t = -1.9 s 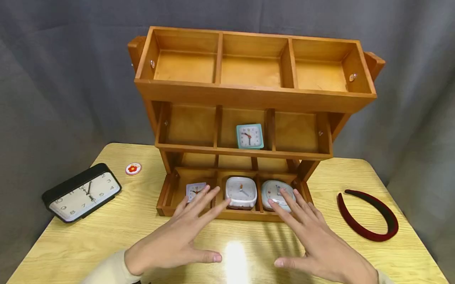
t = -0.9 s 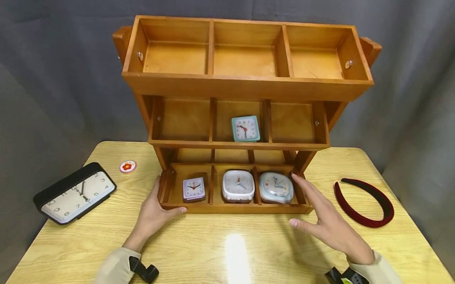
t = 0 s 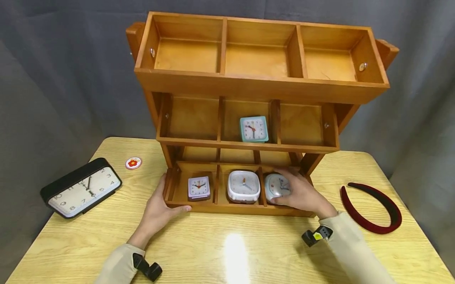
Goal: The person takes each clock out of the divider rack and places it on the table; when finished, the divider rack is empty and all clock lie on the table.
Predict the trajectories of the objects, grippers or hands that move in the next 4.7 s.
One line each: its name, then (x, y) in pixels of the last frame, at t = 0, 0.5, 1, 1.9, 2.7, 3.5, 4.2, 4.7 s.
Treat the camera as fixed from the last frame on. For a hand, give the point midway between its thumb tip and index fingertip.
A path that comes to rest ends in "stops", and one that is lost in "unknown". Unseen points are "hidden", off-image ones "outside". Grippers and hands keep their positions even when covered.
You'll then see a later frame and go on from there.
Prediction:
light blue rounded alarm clock: (281, 186) (279, 186) (278, 186) (282, 184) (297, 229) (308, 251) stops
right hand: (271, 181) (268, 183) (268, 183) (275, 183) (283, 226) (294, 247) (293, 243) (281, 210)

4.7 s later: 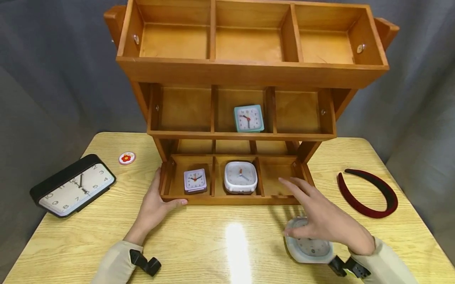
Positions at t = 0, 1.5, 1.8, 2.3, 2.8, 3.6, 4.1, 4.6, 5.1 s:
white rounded square alarm clock: (240, 177) (238, 178) (238, 179) (238, 178) (240, 174) (243, 189) (257, 208) (260, 227) (257, 234)
right hand: (278, 201) (230, 175) (229, 176) (230, 177) (231, 173) (235, 188) (247, 207) (249, 223) (245, 231)

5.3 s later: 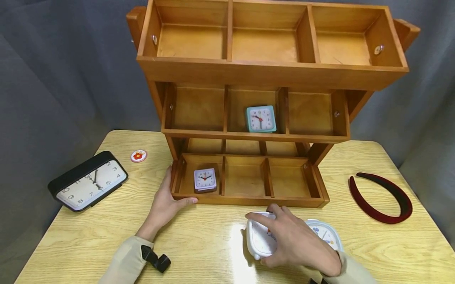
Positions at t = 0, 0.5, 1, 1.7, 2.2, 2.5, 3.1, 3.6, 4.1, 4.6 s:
right hand: (253, 233) (250, 231) (249, 230) (249, 214) (215, 184) (203, 174) (201, 176) stops

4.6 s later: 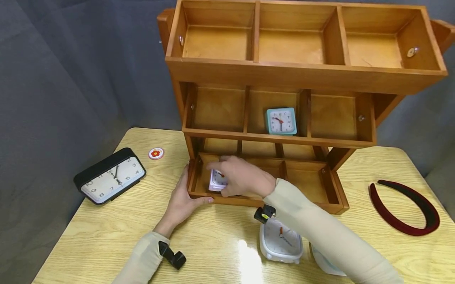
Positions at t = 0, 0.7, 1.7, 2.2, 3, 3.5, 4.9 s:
small lavender square clock: (220, 180) (223, 225) (223, 231) stops
right hand: (216, 178) (218, 221) (222, 231) (215, 227) (235, 185) (267, 138) (274, 121)

